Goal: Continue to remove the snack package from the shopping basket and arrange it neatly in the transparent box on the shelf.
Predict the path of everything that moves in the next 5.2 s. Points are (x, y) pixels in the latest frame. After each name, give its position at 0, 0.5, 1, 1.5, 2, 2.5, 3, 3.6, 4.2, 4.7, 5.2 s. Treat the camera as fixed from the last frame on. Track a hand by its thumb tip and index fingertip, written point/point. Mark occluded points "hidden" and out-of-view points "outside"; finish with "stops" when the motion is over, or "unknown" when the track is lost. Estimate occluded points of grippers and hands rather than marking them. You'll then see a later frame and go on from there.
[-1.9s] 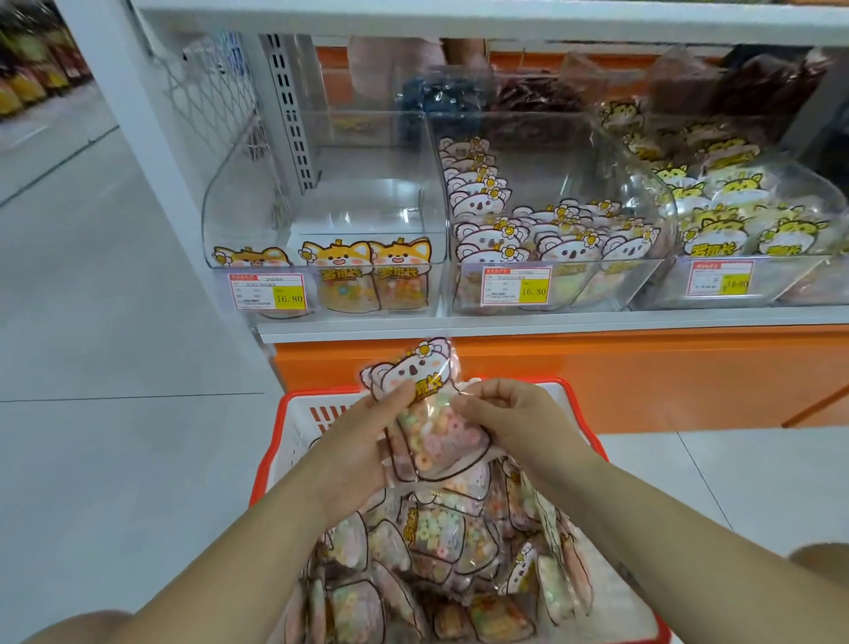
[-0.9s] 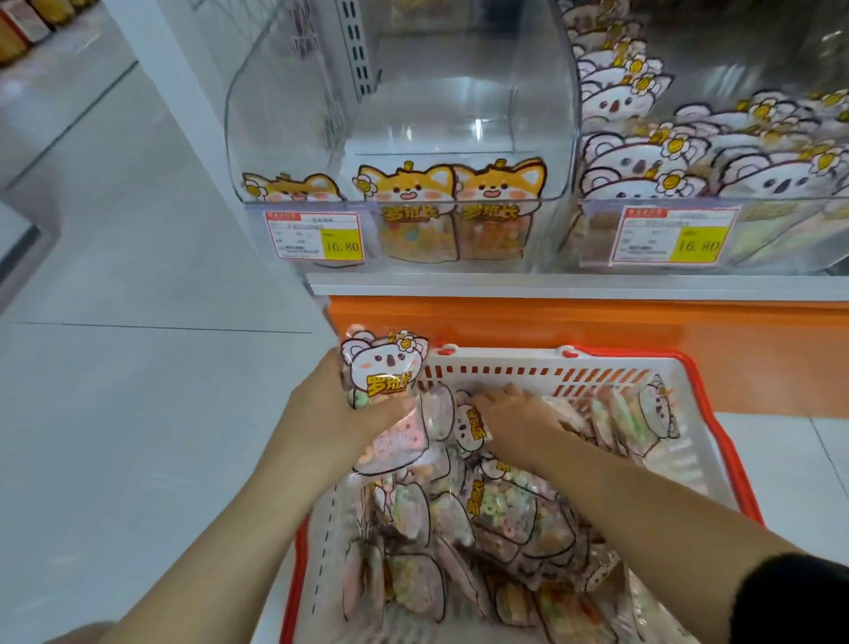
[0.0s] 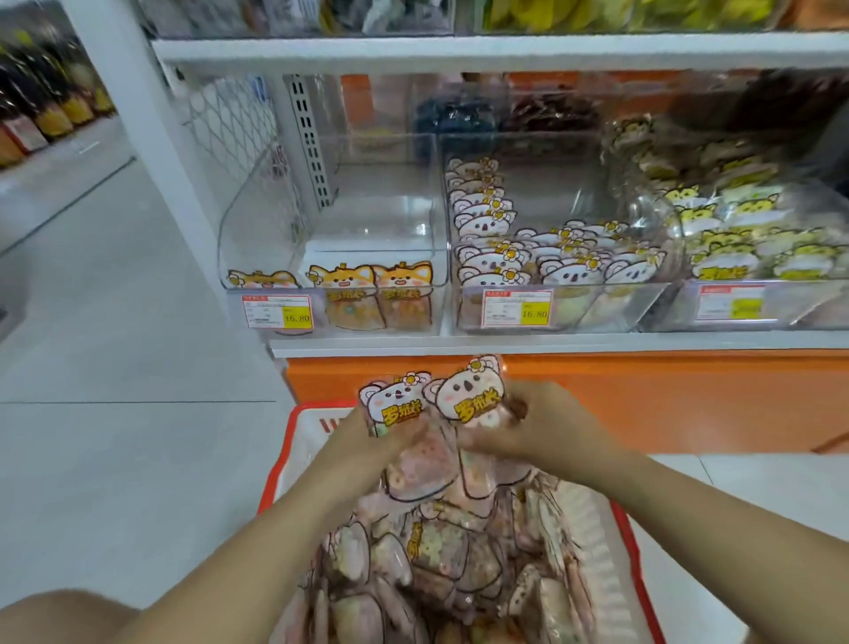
koala snack packet: (411, 438) (469, 426) (530, 384) hidden hidden hidden hidden hidden hidden hidden hidden
koala snack packet: (478, 418) (547, 470) (590, 438) (625, 403) (668, 328) (651, 183) (559, 177) (539, 212) (530, 226) (548, 215) (552, 229)
left hand: (435, 416)/(412, 412) (526, 415)/(483, 414) (580, 500)/(533, 318) (563, 446)/(629, 267) (596, 357)/(685, 174) (508, 216)/(516, 176) (509, 218)/(528, 199) (495, 212)/(504, 216) (490, 208)/(492, 218) (564, 228)/(557, 209) (543, 226)/(546, 216)
right hand: (454, 442)/(501, 432) (522, 453)/(577, 469) (587, 447)/(601, 323) (588, 470)/(570, 323) (595, 374)/(627, 272) (614, 235)/(651, 141) (555, 198)/(574, 161) (536, 240)/(546, 206) (535, 249)/(517, 210) (549, 246)/(534, 214) (592, 240)/(589, 238)

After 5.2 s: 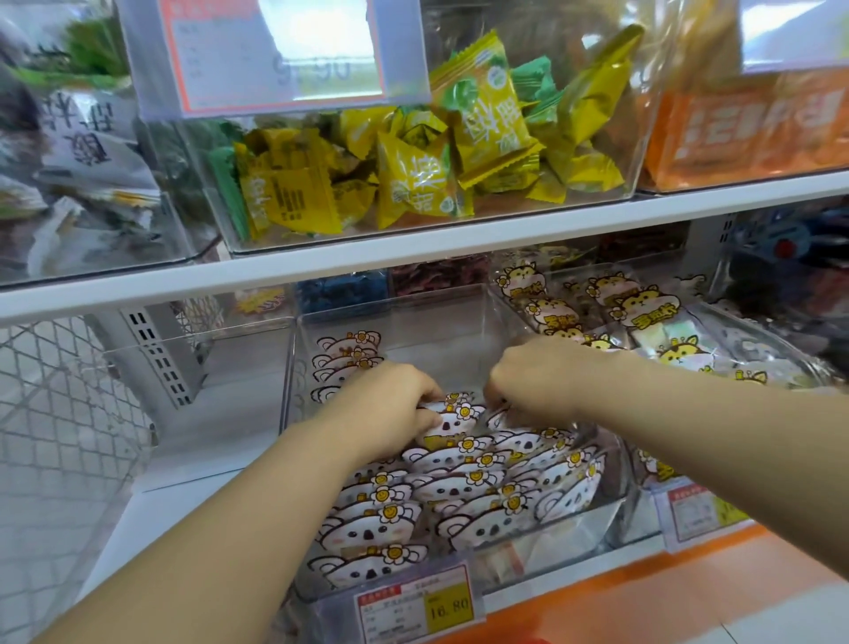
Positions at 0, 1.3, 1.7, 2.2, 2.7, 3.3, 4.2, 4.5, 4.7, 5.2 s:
koala snack packet: (454, 417) (447, 413) (438, 407) (440, 403) (435, 387) (435, 387) hidden hidden hidden hidden
left hand: (441, 416)/(444, 395) (435, 419)/(428, 397) (432, 418)/(425, 397) (429, 412)/(426, 390) (415, 486)/(422, 449) outside outside outside outside outside
right hand: (507, 419)/(503, 412) (466, 389)/(447, 385) (453, 386)/(442, 387) (455, 389)/(446, 382) (487, 470)/(458, 444) outside outside outside outside outside

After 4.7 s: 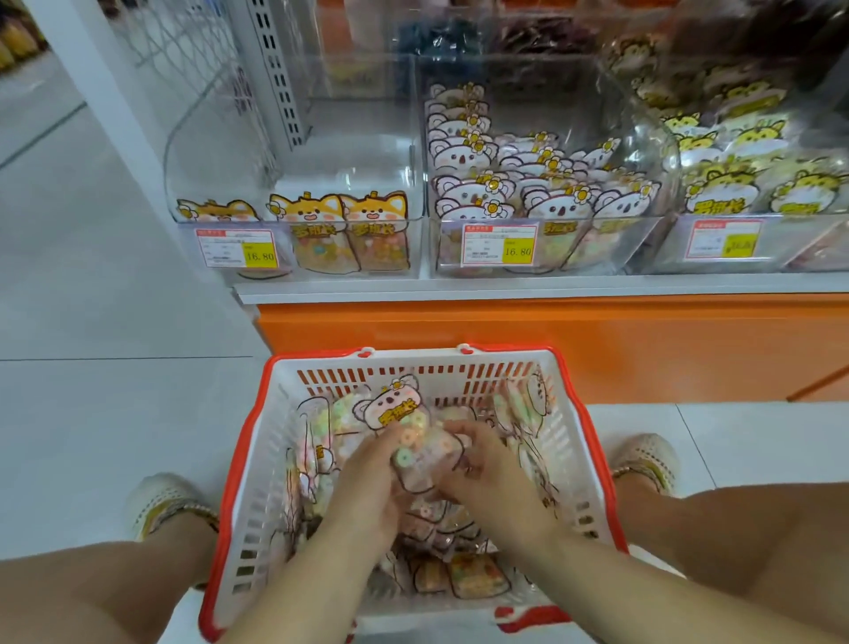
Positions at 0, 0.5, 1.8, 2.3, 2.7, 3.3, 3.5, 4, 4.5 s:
koala snack packet: (411, 432) (405, 419) (424, 409) (398, 391) (366, 386) (373, 358) hidden hidden hidden
koala snack packet: hidden (514, 403) (510, 410) (485, 415) (493, 362) (412, 374) (420, 376) (509, 337) (527, 303)
left hand: (406, 427)/(424, 432) (395, 405)/(405, 427) (437, 392)/(411, 391) (406, 371)/(394, 369) (378, 369)/(367, 373) (426, 376)/(435, 391) (443, 363)/(414, 359) (521, 365)/(528, 304) (487, 371)/(550, 225)
right hand: (431, 471)/(437, 436) (521, 394)/(534, 397) (536, 427)/(519, 432) (503, 404)/(497, 405) (525, 337)/(527, 337) (429, 452)/(424, 450) (456, 400)/(442, 383) (508, 322)/(495, 266) (543, 380)/(514, 219)

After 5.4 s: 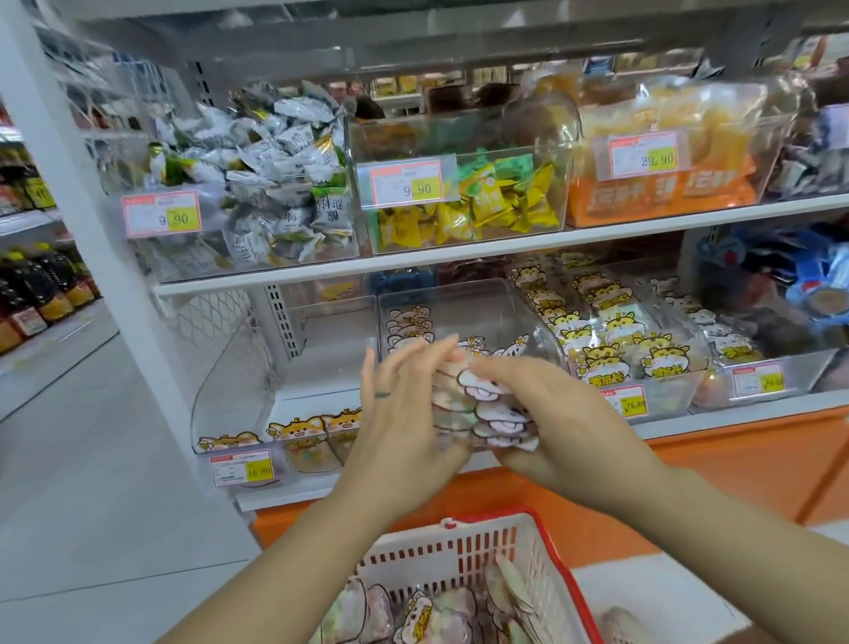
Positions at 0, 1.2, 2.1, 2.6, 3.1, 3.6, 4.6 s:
koala snack packet: (480, 409) (489, 329) (492, 347) (491, 350) (498, 347) (496, 349) (499, 340)
left hand: (468, 435)/(455, 344) (482, 351)/(461, 340) (439, 348)/(449, 348) (455, 347)/(459, 342) (478, 329)/(481, 333) (484, 342)/(479, 343) (464, 322)/(473, 320)
right hand: (496, 455)/(470, 370) (498, 337)/(474, 309) (499, 355)/(481, 334) (504, 360)/(480, 334) (502, 353)/(490, 331) (500, 346)/(506, 343) (512, 317)/(509, 323)

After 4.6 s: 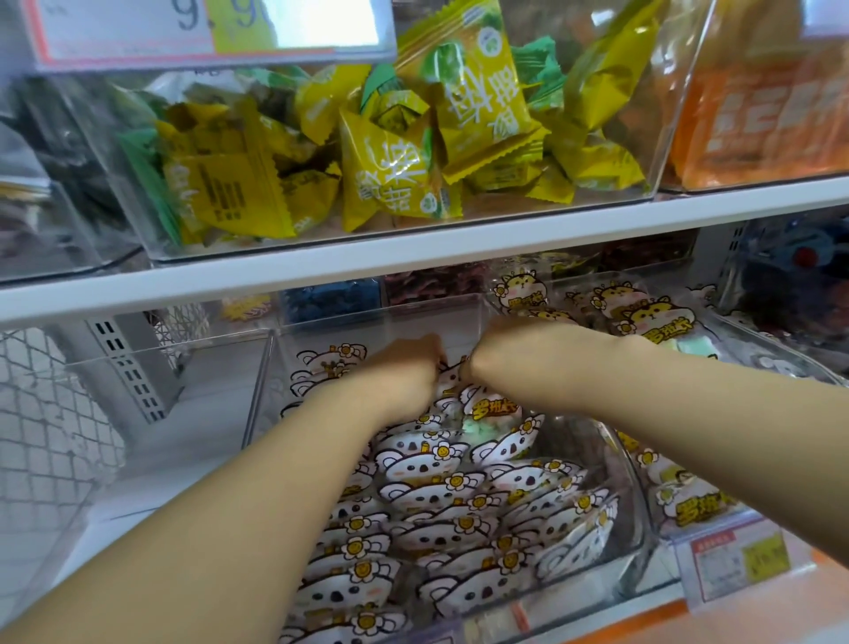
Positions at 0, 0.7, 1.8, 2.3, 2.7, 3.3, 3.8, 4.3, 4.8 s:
koala snack packet: (488, 412) (471, 411) (488, 418) (486, 423) (487, 423) (500, 426) stops
left hand: (421, 369)/(437, 364) (448, 368)/(458, 370) (474, 396)/(475, 409) (469, 397)/(482, 406) (477, 388)/(464, 418) (453, 379)/(474, 357) outside outside outside
right hand: (507, 366)/(506, 384) (489, 417)/(479, 421) (502, 410)/(491, 406) (496, 423)/(491, 407) (505, 423)/(493, 410) (519, 435)/(503, 430) outside outside outside

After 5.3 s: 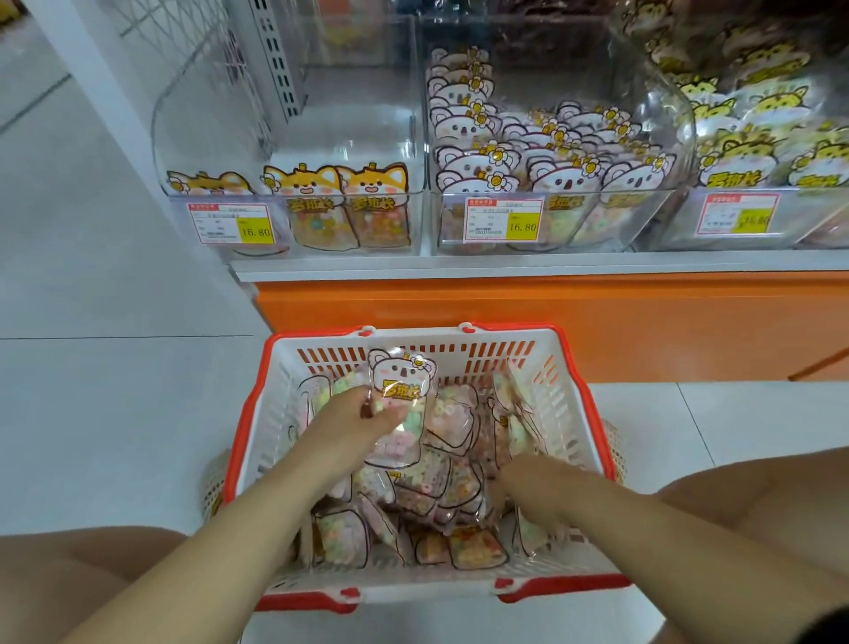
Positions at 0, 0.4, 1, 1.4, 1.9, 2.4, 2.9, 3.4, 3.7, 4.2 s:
koala snack packet: (398, 406) (395, 397) (363, 367) (360, 353) (324, 358) (328, 354) (331, 362) (358, 345) (353, 334) (410, 316)
koala snack packet: hidden (509, 462) (463, 354) (405, 375) (374, 385) (379, 387) (383, 391) (415, 392) (378, 335) (429, 331)
koala snack packet: hidden hidden hidden hidden (508, 387) (512, 385) (501, 339) (439, 340) (437, 351) (470, 387)
left hand: (411, 405)/(391, 418) (403, 390)/(397, 407) (361, 373)/(360, 374) (369, 352)/(403, 378) (381, 385)/(365, 385) (383, 383)/(368, 383) (393, 375)/(361, 387) (406, 366)/(402, 365) (413, 348)/(398, 361) (474, 387)/(437, 345)
right hand: (534, 497)/(505, 505) (540, 476)/(517, 478) (506, 365)/(500, 363) (452, 412)/(451, 411) (511, 427)/(504, 400) (539, 383)/(524, 374) (548, 329)/(544, 300) (462, 382)/(508, 322) (433, 405)/(473, 351) (460, 354)/(468, 351)

